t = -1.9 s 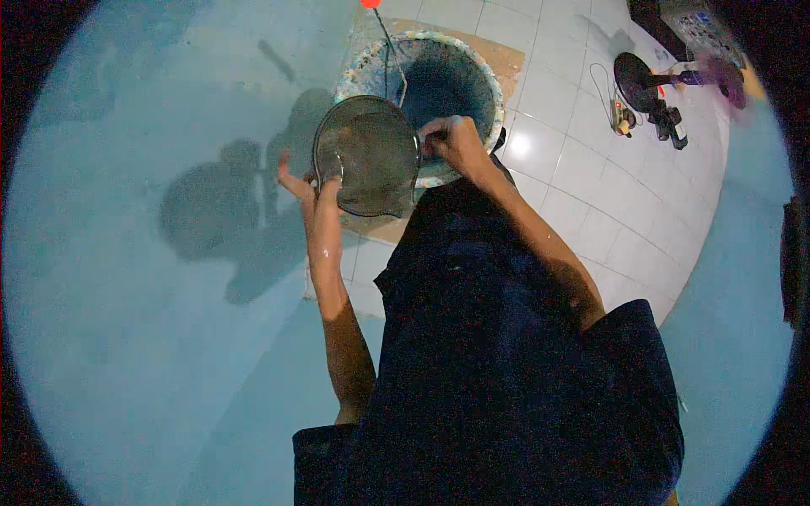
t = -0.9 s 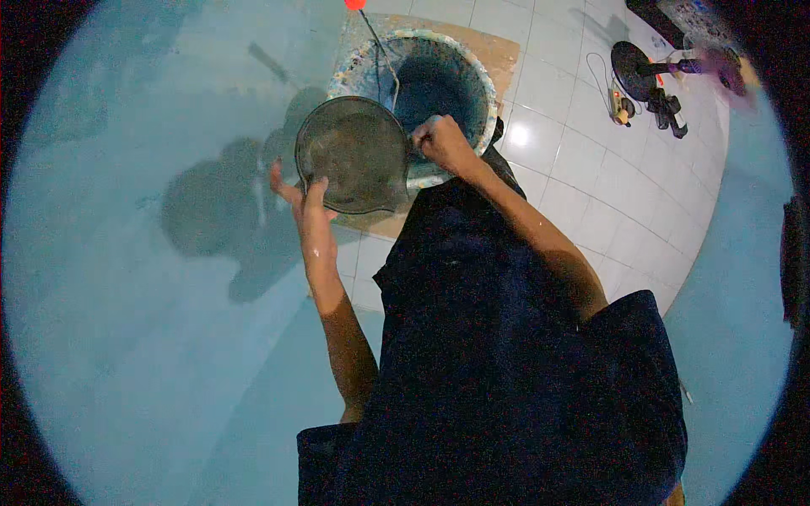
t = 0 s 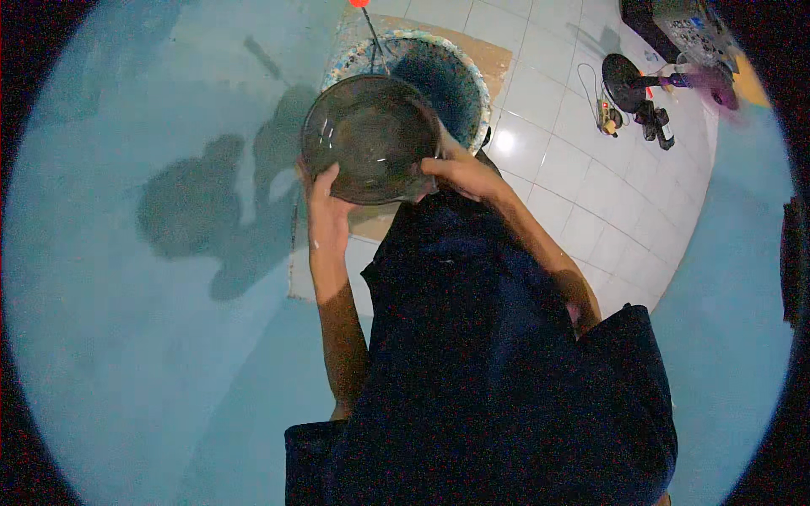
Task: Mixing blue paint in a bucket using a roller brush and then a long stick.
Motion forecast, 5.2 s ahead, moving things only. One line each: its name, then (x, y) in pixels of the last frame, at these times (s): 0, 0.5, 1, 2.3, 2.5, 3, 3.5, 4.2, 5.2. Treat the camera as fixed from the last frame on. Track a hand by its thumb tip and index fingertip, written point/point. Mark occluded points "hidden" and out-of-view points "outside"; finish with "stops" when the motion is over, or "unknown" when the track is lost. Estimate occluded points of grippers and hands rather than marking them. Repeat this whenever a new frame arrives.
translucent gray plastic water scoop: (370, 139) (447, 96) (443, 89) (422, 96) (427, 92) (424, 91) (429, 92) (432, 94) (446, 93)
left hand: (331, 166)/(328, 148) (390, 127)/(383, 145) (399, 130)/(391, 133) (392, 138)/(389, 130) (395, 147)/(391, 142) (399, 141)/(398, 138) (409, 132)/(393, 139) (386, 109)/(396, 118) (388, 107)/(396, 108)
right hand: (413, 165)/(417, 118) (486, 131)/(503, 82) (486, 123)/(500, 68) (477, 120)/(482, 61) (478, 117)/(486, 59) (473, 113)/(482, 56) (475, 116)/(488, 60) (486, 123)/(497, 67) (502, 127)/(511, 72)

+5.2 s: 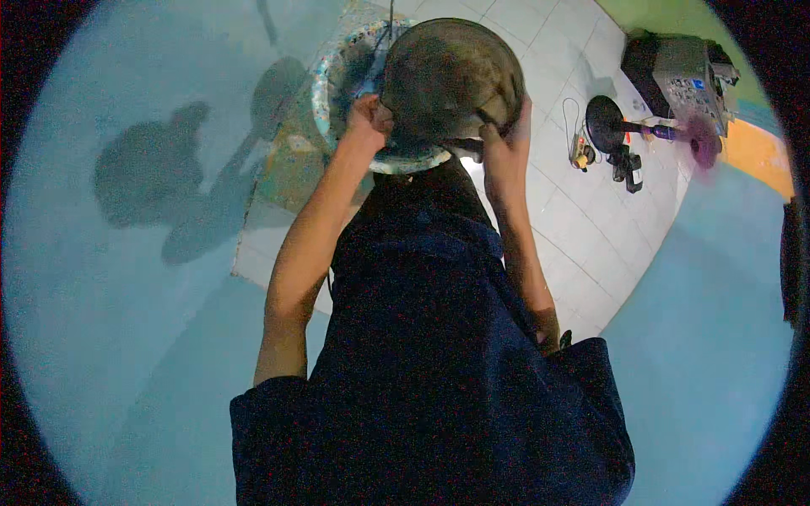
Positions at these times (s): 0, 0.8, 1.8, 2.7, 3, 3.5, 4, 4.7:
translucent gray plastic water scoop: (452, 82) (504, 103) (453, 97) hidden hidden hidden hidden hidden
paint roller with orange handle: (390, 23) outside (282, 99) (468, 114) (471, 146) (466, 123) (461, 137) (453, 141)
paint-spattered bucket: (372, 89) (372, 89) (372, 89) (372, 89) (390, 107) stops
left hand: (372, 93)/(380, 95) outside (268, 113)/(237, 119) (463, 118)/(460, 84) (300, 111)/(303, 110) (305, 103)/(309, 100) stops
right hand: (493, 128)/(516, 78) (522, 116)/(526, 114) (479, 131)/(484, 129) (564, 157)/(546, 114) (564, 196)/(530, 147) (552, 170)/(516, 135) (547, 186)/(508, 141) (511, 201)/(486, 155)

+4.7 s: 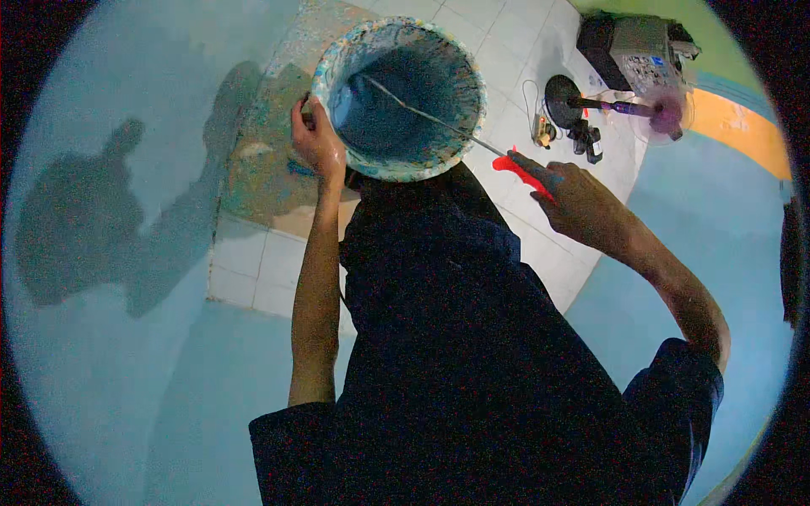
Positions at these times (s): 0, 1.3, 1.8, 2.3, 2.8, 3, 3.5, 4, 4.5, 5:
paint roller with orange handle: (475, 140) (472, 108) (473, 144) (473, 157) (476, 162) (477, 154) (478, 110) (481, 125) (487, 156) (482, 118)
paint-spattered bucket: (399, 99) (399, 103) (413, 109) (414, 104) stops
left hand: (317, 99)/(310, 96) (325, 95)/(316, 88) (360, 77)/(351, 69) (363, 73)/(353, 61) (365, 66)/(349, 54) (350, 63)/(339, 53) (363, 62)/(350, 53) stops
right hand: (542, 198)/(519, 157) (529, 136)/(496, 110) (504, 194)/(494, 154) (498, 203)/(490, 169) (508, 212)/(498, 180) (525, 193)/(511, 170) (520, 137)/(516, 126) (515, 171)/(502, 138) (518, 191)/(503, 164) (529, 162)/(519, 144)

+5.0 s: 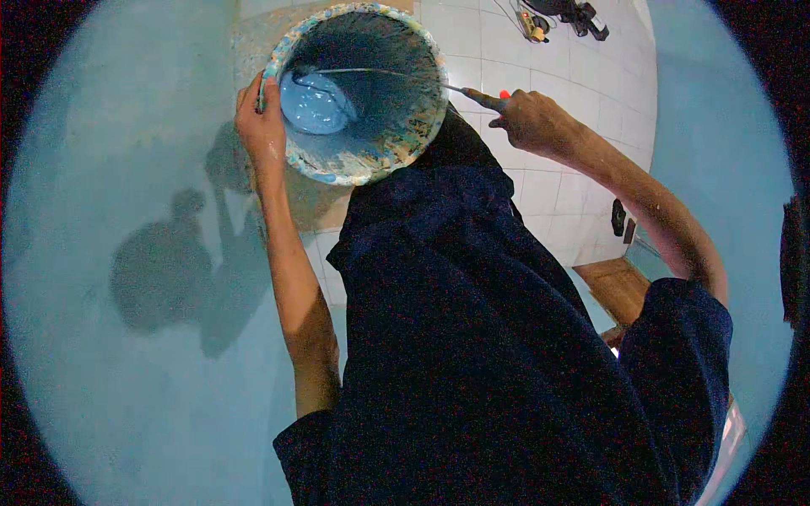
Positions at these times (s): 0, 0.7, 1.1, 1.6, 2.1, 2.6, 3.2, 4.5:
paint roller with orange handle: (443, 86) (441, 114) (423, 159) (310, 140) (335, 170) (394, 166) (354, 155) (358, 154)
paint-spattered bucket: (356, 94) (354, 93) (346, 91) (340, 81) (337, 93) (328, 96) stops
left hand: (274, 80)/(265, 74) (270, 81)/(264, 74) (263, 87)/(261, 85) (268, 91)/(260, 87) (256, 87)/(251, 80) (243, 84)/(242, 79) (242, 81)/(240, 78) (250, 77)/(244, 76)
right hand: (513, 127)/(498, 107) (486, 168)/(468, 134) (451, 180)/(433, 178) (317, 149)/(310, 164) (346, 210)/(345, 179) (441, 214)/(418, 180) (362, 164)/(353, 164) (376, 197)/(365, 176)

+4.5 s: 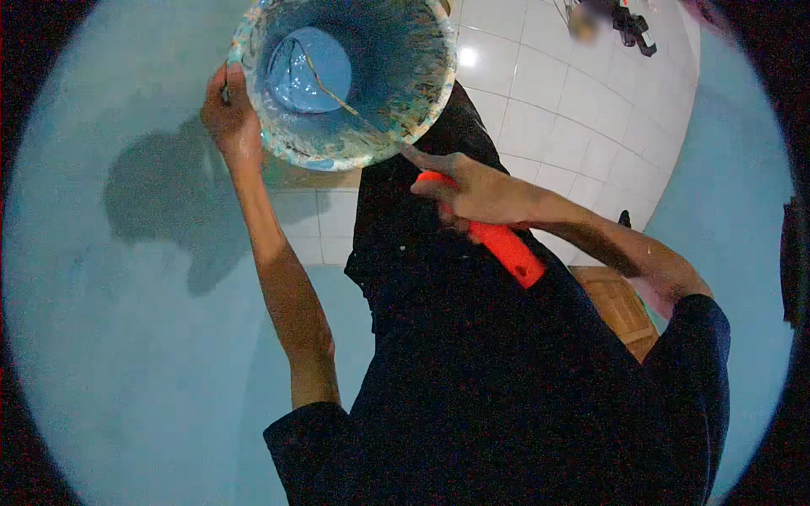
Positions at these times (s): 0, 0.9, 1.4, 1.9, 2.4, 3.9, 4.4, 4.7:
paint roller with orange handle: (395, 142) (462, 116) (464, 76) (467, 42) outside (479, 90) (478, 93) (455, 78)
paint-spattered bucket: (343, 70) (359, 63) (356, 71) (358, 71) (359, 65) (357, 73) (349, 70) (356, 68)
left hand: (240, 65)/(234, 65) (248, 59)/(243, 46) (240, 59)/(233, 55) (247, 55)/(240, 49) (246, 55)/(235, 54) (246, 53)/(236, 52) (242, 61)/(236, 62) (250, 56)/(245, 55)
right hand: (425, 196)/(407, 167) (542, 166)/(512, 132) (549, 113)/(498, 84) (568, 54)/(509, 40) outside (534, 133)/(512, 105) (564, 124)/(523, 102) (533, 95)/(523, 82)

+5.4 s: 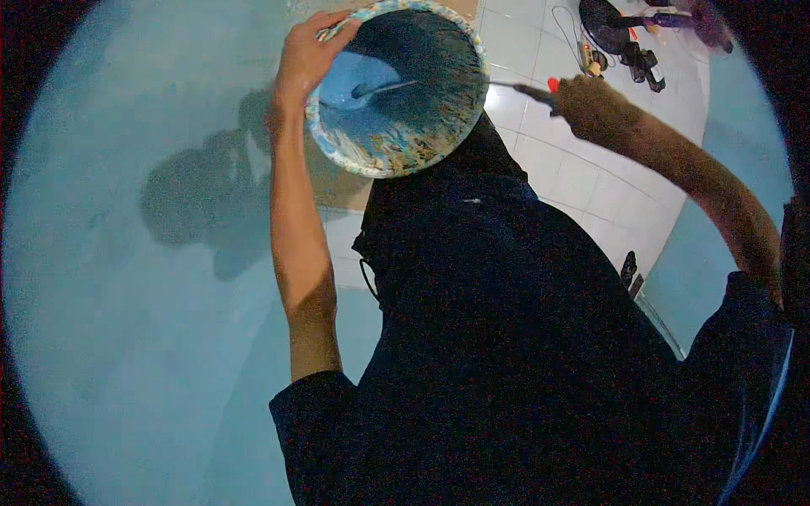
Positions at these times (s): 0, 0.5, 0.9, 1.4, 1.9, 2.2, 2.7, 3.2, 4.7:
paint roller with orange handle: (487, 83) (472, 83) (437, 127) (421, 151) (458, 142) (437, 156) (370, 162) (354, 177) (482, 67)
paint-spattered bucket: (396, 89) (388, 90) (385, 91) (385, 91) (386, 111) (382, 107) (364, 93) (378, 118) (402, 99)
left hand: (356, 26)/(349, 15) (343, 35)/(337, 26) (328, 42)/(325, 36) (321, 44)/(318, 38) (358, 61)/(356, 47) (344, 57)/(339, 46) (295, 67)/(293, 61) (324, 94)/(320, 84) (364, 39)/(365, 26)
right hand: (560, 112)/(564, 100) (535, 114)/(513, 93) (468, 144)/(465, 163) (442, 183)/(433, 161) (493, 179)/(484, 167) (454, 186)/(452, 171) (386, 175)/(375, 185) (353, 214)/(353, 202) (538, 87)/(506, 69)

